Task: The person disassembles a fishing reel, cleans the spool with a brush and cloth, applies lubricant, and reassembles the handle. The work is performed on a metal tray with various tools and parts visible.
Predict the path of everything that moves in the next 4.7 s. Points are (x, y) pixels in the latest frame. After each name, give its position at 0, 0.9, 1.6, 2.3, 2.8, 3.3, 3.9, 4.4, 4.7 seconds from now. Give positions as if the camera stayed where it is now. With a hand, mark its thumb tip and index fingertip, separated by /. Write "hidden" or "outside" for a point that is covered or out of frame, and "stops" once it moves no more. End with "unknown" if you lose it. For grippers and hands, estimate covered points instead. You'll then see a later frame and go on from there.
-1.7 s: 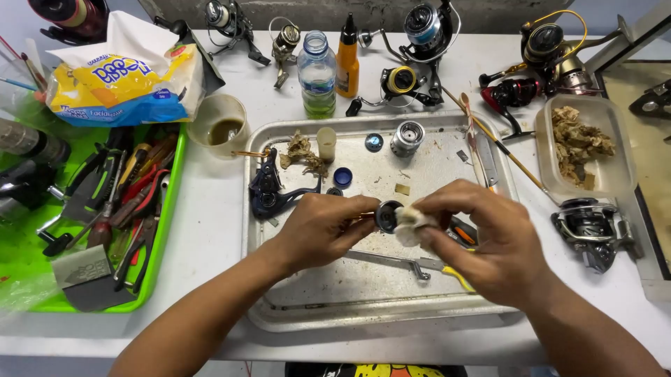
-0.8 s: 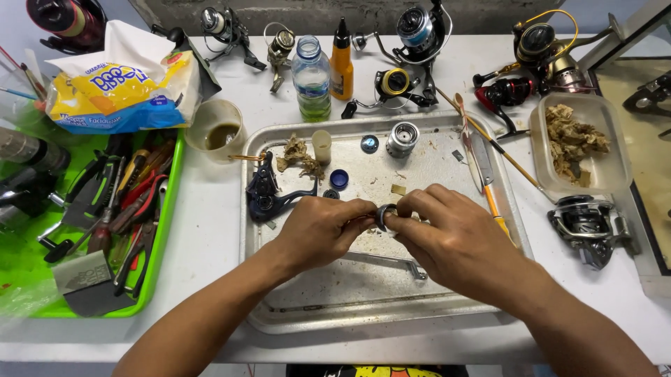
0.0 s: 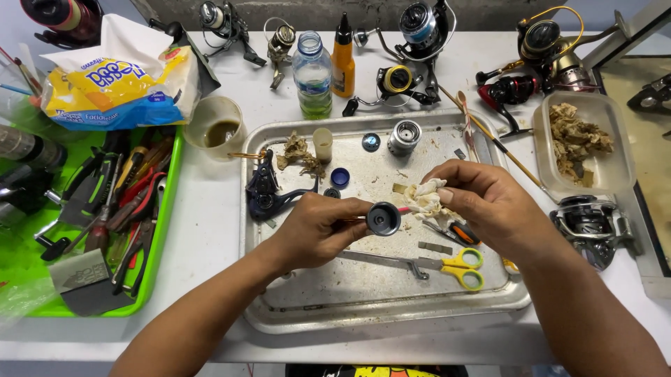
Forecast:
reel handle with dark round knob and orange shaft: (383, 219) (382, 204) (380, 201) (360, 194) (376, 215) (383, 217) (375, 204) (381, 210) (365, 196)
crumpled white tissue: (426, 199) (444, 181) stops
left hand: (373, 229)/(383, 214) (361, 217)/(357, 209) (360, 215)/(352, 215) (345, 208)/(329, 211) (357, 223)/(345, 223) (363, 226)/(352, 226) (358, 217)/(341, 217) (363, 223)/(356, 220) (352, 210)/(331, 211)
right hand: (440, 194)/(423, 187) (459, 178)/(455, 172) (433, 238)/(404, 159) (483, 181)/(462, 168) (451, 219)/(396, 168) (448, 233)/(384, 165) (470, 205)/(397, 159) (441, 213)/(380, 171) (503, 175)/(439, 172)

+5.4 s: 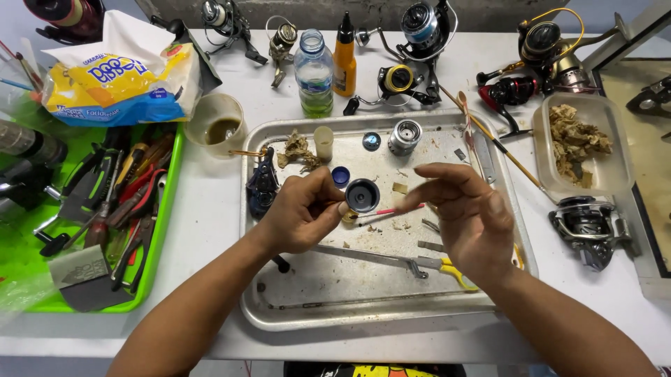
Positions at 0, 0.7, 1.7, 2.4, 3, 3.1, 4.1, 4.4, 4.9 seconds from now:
reel handle with dark round knob and orange shaft: (362, 196) (401, 232) (307, 132) (312, 134) (327, 148) (342, 163) (360, 200) (358, 198) (373, 209)
round blue metal knob cap: (371, 140) (371, 140) (371, 140) (371, 140) (371, 140) (371, 140) (364, 147) (368, 149) (407, 176)
left hand: (346, 208)/(328, 209) (379, 239)/(366, 242) (305, 155)/(288, 159) (309, 157)/(294, 160) (318, 169)/(312, 167) (329, 184)/(326, 164) (354, 210)/(361, 200) (354, 206)/(364, 193) (367, 217)/(375, 211)
right hand: (495, 195)/(420, 174) (437, 236)/(378, 165) (524, 173)/(451, 138) (486, 206)/(432, 143) (420, 169)/(412, 144) (390, 159)/(388, 137) (368, 149)/(381, 148) (378, 149)/(378, 143) (424, 193)/(405, 158)

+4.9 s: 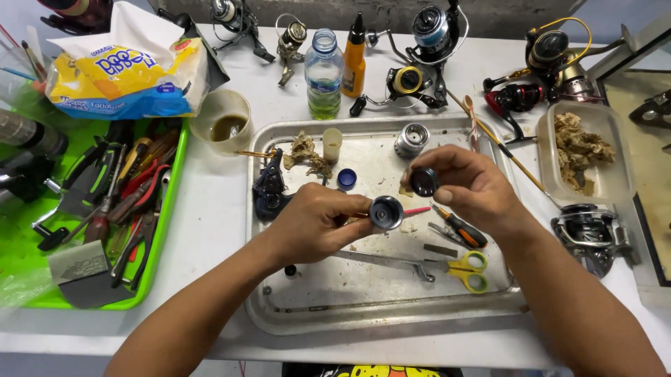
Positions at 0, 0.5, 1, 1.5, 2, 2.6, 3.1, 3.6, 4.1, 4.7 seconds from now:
reel handle with dark round knob and orange shaft: (385, 213) (358, 208) (347, 204) (353, 204) (329, 180) (344, 190) (374, 230) (385, 235) stops
round blue metal knob cap: (424, 181) (418, 226) (407, 234) (402, 227) (376, 198) (366, 202) (389, 246) hidden hidden hidden
small pink-handled brush: (412, 212) (412, 212) (412, 212) (412, 212) (386, 216) (423, 208) (496, 243) (451, 261) (448, 255) (448, 245)
left hand: (379, 221)/(387, 214) (387, 221)/(387, 224) (389, 233)/(401, 219) (393, 244)/(401, 216) (371, 217)/(376, 188) (366, 218)/(366, 197) (385, 265)/(380, 244) (386, 270)/(375, 247) (378, 264)/(367, 234) (375, 240)/(360, 227)
right hand: (435, 197)/(416, 162) (419, 249)/(413, 208) (409, 253)/(403, 213) (405, 254)/(401, 226) (397, 219)/(397, 210) (426, 216)/(416, 206) (480, 256)/(471, 245) (431, 259)/(425, 248) (437, 254)/(429, 242) (428, 243)/(427, 237)

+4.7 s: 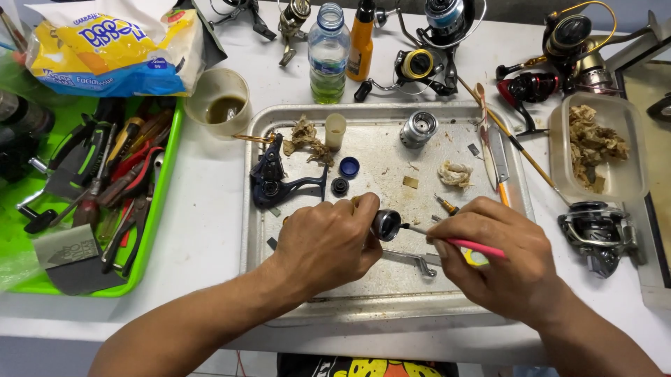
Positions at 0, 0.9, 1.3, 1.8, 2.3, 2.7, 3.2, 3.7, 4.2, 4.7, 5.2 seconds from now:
reel handle with dark round knob and orange shaft: (386, 224) (389, 230) (394, 243) (391, 250) (391, 248) (393, 246) (393, 242) (316, 156) (335, 172) (336, 174) (339, 178)
round blue metal knob cap: hidden hidden hidden (395, 284) (393, 285) (392, 282) (394, 276) (332, 197) (344, 210) stops
small pink-handled brush: (456, 241) (456, 268) (456, 249) (480, 242) (469, 232) (468, 239) (464, 248) (422, 195) (398, 206) (395, 205) (400, 202)
left hand: (377, 231)/(362, 217) (386, 225)/(371, 208) (388, 271)/(384, 258) (380, 299)/(384, 285) (381, 297)/(380, 281) (382, 295)/(374, 279) (385, 287)/(375, 276) (325, 205)/(341, 191) (346, 219)/(359, 210) (348, 220)/(361, 211) (347, 221)/(354, 215)
right hand: (434, 238)/(433, 231) (437, 266)/(417, 258) (433, 250)/(421, 242) (457, 244)/(443, 236) (444, 237)/(434, 231) (445, 233)/(440, 228) (442, 244)/(429, 242) (405, 197)/(400, 191) (386, 212)/(381, 208) (384, 208)/(381, 202) (389, 206)/(384, 201)

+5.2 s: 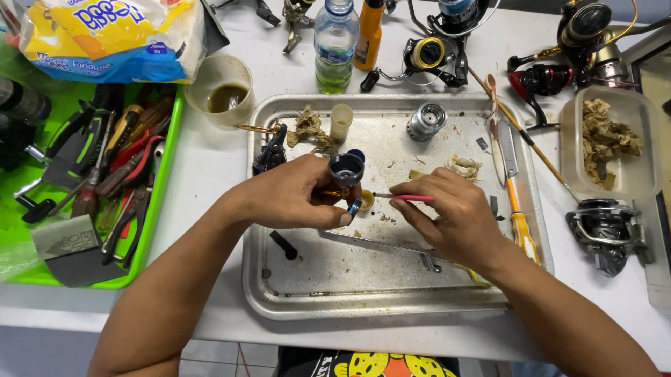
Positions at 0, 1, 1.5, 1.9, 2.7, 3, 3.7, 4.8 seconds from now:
reel handle with dark round knob and orange shaft: (345, 171) (383, 226) (385, 235) (384, 242) (389, 228) (388, 224) (392, 222) (300, 119)
round blue metal knob cap: (353, 208) (374, 254) (378, 268) (379, 276) hidden hidden hidden (337, 152)
small pink-handled brush: (407, 197) (472, 235) (456, 252) (461, 257) (455, 262) (451, 259) (461, 249) (411, 166)
left hand: (353, 216)/(360, 210) (367, 266)/(354, 249) (365, 279)/(361, 266) (359, 285)/(359, 276) (391, 230)/(378, 197) (377, 222)/(374, 193) (370, 216)/(370, 193) (327, 160)/(347, 137)
right hand: (395, 200)/(390, 195) (441, 235)/(438, 227) (433, 250)/(425, 234) (440, 255)/(429, 241) (426, 258)/(423, 245) (430, 255)/(423, 245) (438, 248)/(432, 238) (425, 181)/(404, 165)

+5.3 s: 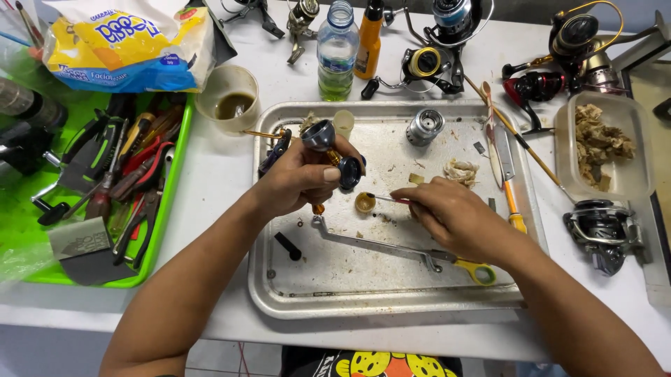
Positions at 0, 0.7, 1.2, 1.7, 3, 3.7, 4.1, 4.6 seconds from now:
reel handle with dark round knob and orange shaft: (319, 137) (334, 154) (353, 170) (355, 172) (391, 217) (391, 219) (389, 222) (387, 225)
round blue metal knob cap: (349, 173) (365, 190) (384, 209) (399, 205) (405, 218) (403, 220) (402, 222) (401, 227)
small pink-handled brush: (402, 201) (399, 209) (426, 213) (426, 213) hidden hidden hidden hidden
left hand: (336, 175)/(361, 160) (349, 195)/(374, 178) (366, 214)/(397, 197) (386, 215)/(393, 205) (396, 235)/(386, 207) (398, 235)/(378, 209) (397, 238)/(381, 208) (393, 241)/(379, 213)
right hand: (417, 208)/(397, 195) (404, 215)/(407, 208) (406, 228)/(409, 186) (392, 214)/(406, 187) (406, 238)/(407, 200) (406, 237)/(404, 202) (409, 235)/(400, 207) (407, 239)/(399, 209)

